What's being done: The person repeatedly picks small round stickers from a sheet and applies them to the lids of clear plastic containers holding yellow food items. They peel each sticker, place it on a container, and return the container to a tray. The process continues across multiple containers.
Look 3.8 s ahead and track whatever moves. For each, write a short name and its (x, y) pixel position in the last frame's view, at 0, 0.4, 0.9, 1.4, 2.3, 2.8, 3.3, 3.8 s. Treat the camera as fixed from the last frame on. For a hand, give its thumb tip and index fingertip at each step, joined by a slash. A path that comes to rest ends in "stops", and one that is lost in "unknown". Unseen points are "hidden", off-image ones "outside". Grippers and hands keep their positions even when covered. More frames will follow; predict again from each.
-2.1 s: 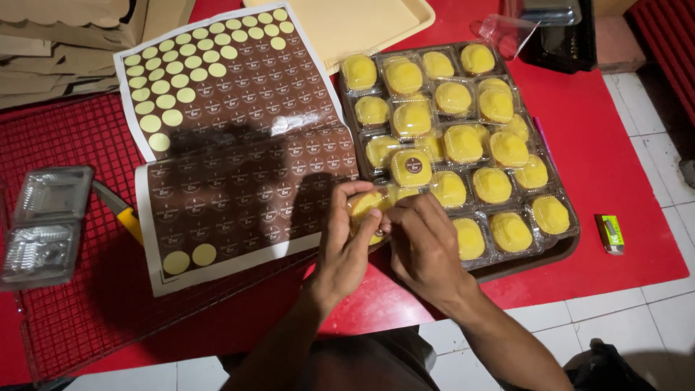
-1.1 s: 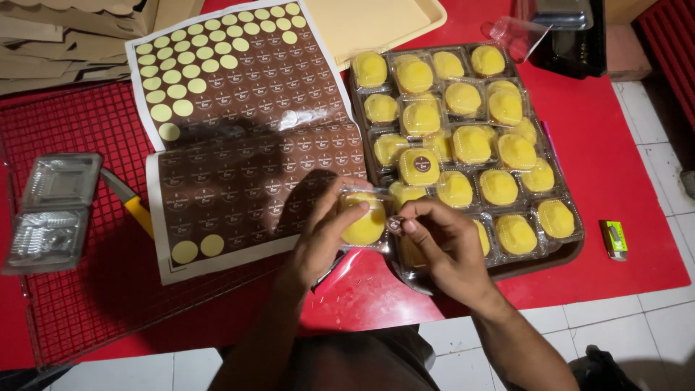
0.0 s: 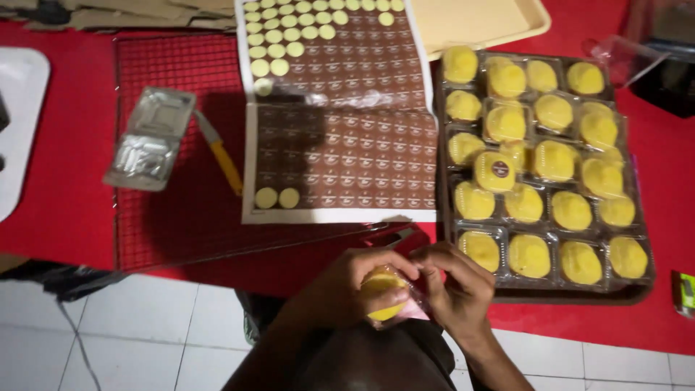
clear container with yellow pastry: (386, 294) (380, 301) (356, 255) (273, 278) (315, 263) (325, 261) (321, 258) (325, 255)
small crumpled sticker: (419, 267) (407, 264) (421, 260) (320, 266) hidden hidden hidden hidden
left hand: (407, 295)/(416, 279) (393, 294)/(409, 280) (343, 233)/(355, 233) (267, 255)/(284, 239) (336, 270)/(334, 218) (341, 267)/(343, 214) (330, 256)/(330, 209) (329, 250)/(323, 195)
right hand: (420, 265)/(415, 262) (414, 277)/(412, 272) (427, 262)/(418, 261) (334, 274)/(324, 269) (346, 215)/(336, 193) (355, 210)/(346, 188) (357, 199)/(350, 181) (331, 207)/(322, 183)

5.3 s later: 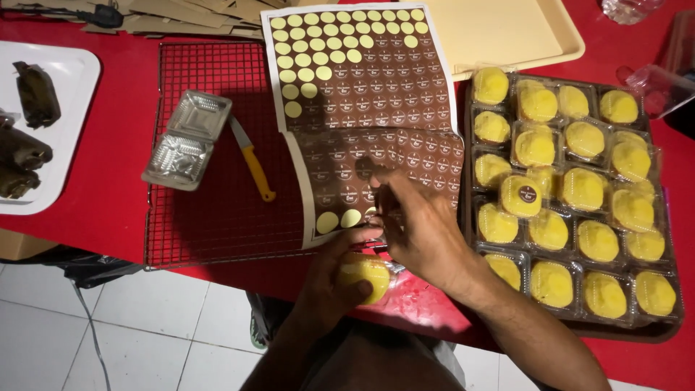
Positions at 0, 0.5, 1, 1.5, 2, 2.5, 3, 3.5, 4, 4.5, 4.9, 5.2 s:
clear container with yellow pastry: (364, 279) (359, 277) (320, 256) (298, 233) (478, 189) (471, 185) (463, 189) stops
round brown sticker: (375, 215) (368, 215) (378, 219) (427, 227) (544, 231) (509, 211) (488, 204) (487, 205) (481, 203) stops
left hand: (370, 285)/(378, 233) (365, 278)/(370, 236) (329, 243)/(331, 223) (300, 253)/(261, 211) (487, 183)/(490, 150) (455, 159)/(483, 148) (442, 163)/(473, 153) (444, 169)/(467, 158) (440, 170)/(463, 159) (437, 172)/(459, 160) (438, 173)/(462, 163) (441, 173)/(465, 162)
right hand: (395, 211)/(373, 189) (379, 217)/(367, 199) (385, 222)/(384, 199) (435, 227)/(444, 209) (551, 236)/(575, 216) (518, 215)/(531, 194) (496, 203)/(508, 185) (490, 207)/(501, 185) (483, 203)/(497, 185) (492, 197)/(491, 177) (489, 200)/(486, 181) (491, 199)/(489, 183)

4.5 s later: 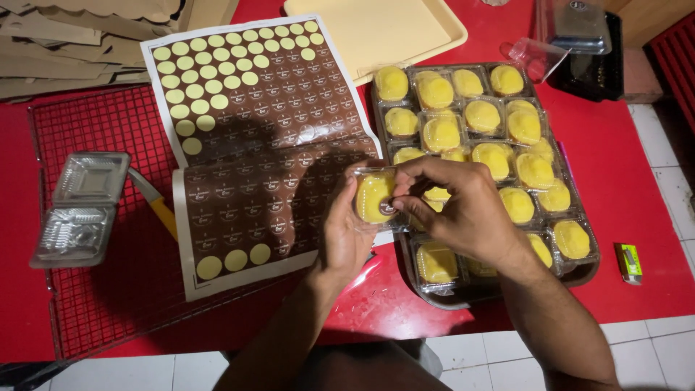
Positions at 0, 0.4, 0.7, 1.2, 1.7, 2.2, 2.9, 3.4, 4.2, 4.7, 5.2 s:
clear container with yellow pastry: (377, 199) (377, 199) (377, 199) (376, 198) (376, 200) (428, 217) (502, 217) (490, 212) stops
round brown sticker: (387, 207) (387, 208) (388, 208) (383, 204) (382, 207) (435, 219) (509, 216) (498, 213) stops
left hand: (348, 184)/(369, 166) (350, 185)/(372, 169) (351, 185)/(373, 168) (383, 212)/(378, 164) (389, 222)/(380, 167) (420, 219)/(423, 179) (334, 211)/(325, 181) (333, 250)/(348, 238) (304, 301)/(293, 279) (287, 259)/(300, 276) (262, 254)/(268, 261)
right hand: (397, 200)/(389, 182) (395, 204)/(386, 187) (396, 202)/(389, 188) (410, 191)/(412, 180) (391, 196)/(405, 183) (433, 252)/(449, 193) (504, 252)/(520, 202) (511, 207)/(524, 183) (399, 218)/(384, 199) (312, 249)/(311, 253) (329, 228)/(322, 222)

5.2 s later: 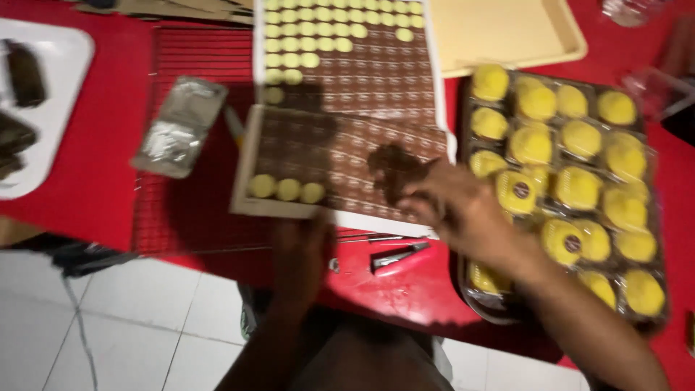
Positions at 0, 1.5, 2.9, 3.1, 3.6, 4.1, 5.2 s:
clear container with yellow pastry: (579, 187) (579, 187) (612, 173) (604, 182) (464, 216) (311, 288) (333, 260)
brown sticker sheet: (350, 115) (354, 130) (354, 130) (354, 130) (354, 130) (354, 130) (348, 125)
round brown sticker: hidden hidden hidden hidden hidden (336, 217) (359, 219)
left hand: (324, 212)/(326, 220) (485, 294)/(507, 242) (521, 261)/(525, 204) (517, 261)/(509, 198) (461, 241)/(452, 193) (310, 293)/(314, 257) (323, 269)/(338, 236)
right hand: (405, 201)/(401, 193) (619, 254)/(628, 235) (627, 209)/(631, 152) (623, 218)/(625, 162) (488, 248)/(483, 193) (362, 214)/(349, 202) (365, 229)/(360, 216)

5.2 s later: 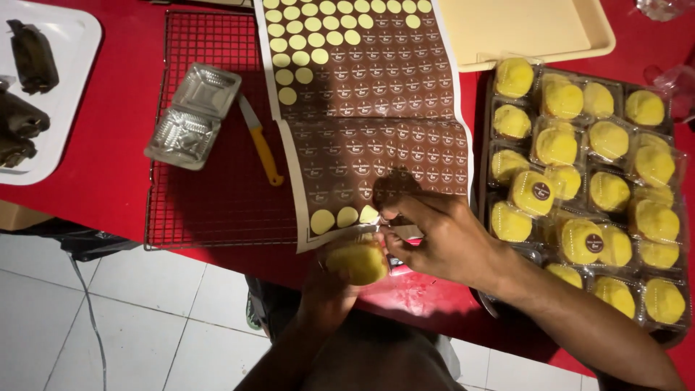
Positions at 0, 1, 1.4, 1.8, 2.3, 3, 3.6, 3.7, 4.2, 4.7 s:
clear container with yellow pastry: (356, 262) (352, 287) (392, 263) (406, 278) (404, 264) (411, 208) (427, 206) (425, 206) (432, 207) (433, 208)
round brown sticker: (384, 220) (406, 208) (431, 243) (436, 246) (439, 245) (477, 226) (451, 226) (447, 225) (442, 224) (438, 223)
left hand: (348, 273)/(361, 236) (338, 271)/(375, 267) (376, 265)/(383, 243) (409, 289)/(421, 250) (403, 269)/(412, 248) (385, 185)/(412, 184) (389, 181)/(415, 173) (392, 177)/(420, 167) (418, 197)/(432, 180) (418, 197)/(436, 177)
right hand: (390, 230)/(385, 217) (421, 216)/(409, 209) (428, 273)/(431, 266) (440, 255)/(451, 247) (438, 252)/(458, 238) (488, 234)/(512, 223) (460, 230)/(482, 222) (455, 229)/(477, 220) (448, 225)/(470, 215) (446, 223)/(465, 217)

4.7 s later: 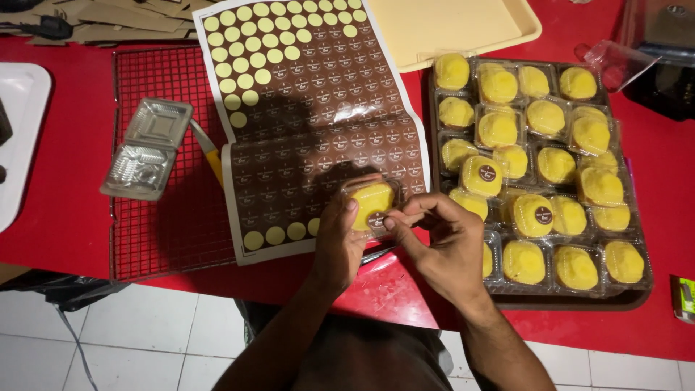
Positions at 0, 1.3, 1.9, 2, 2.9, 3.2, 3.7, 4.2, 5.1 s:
clear container with yellow pastry: (370, 206) (369, 208) (369, 210) (367, 210) (377, 214) (405, 218) (554, 164) (541, 157) (541, 157)
clear container with yellow pastry: (602, 187) (602, 187) (602, 187) (602, 187) (602, 187) (602, 187) (602, 187) (602, 187) (442, 215)
round brown sticker: (377, 220) (373, 221) (373, 224) (375, 222) (378, 227) (409, 225) (562, 159) (544, 153) (544, 153)
left hand: (354, 198)/(376, 177) (352, 205)/(368, 175) (365, 212)/(372, 179) (379, 223)/(377, 183) (384, 233)/(385, 185) (421, 235)/(414, 182) (453, 245)/(457, 205) (458, 233)/(459, 212) (445, 221)/(444, 183)
right hand: (386, 219)/(402, 211) (384, 217)/(397, 217) (382, 222)/(398, 227) (382, 226)/(399, 231) (396, 221)/(421, 217) (416, 273)/(431, 201) (562, 195)/(586, 142) (612, 176)/(628, 155) (449, 218)/(469, 189)

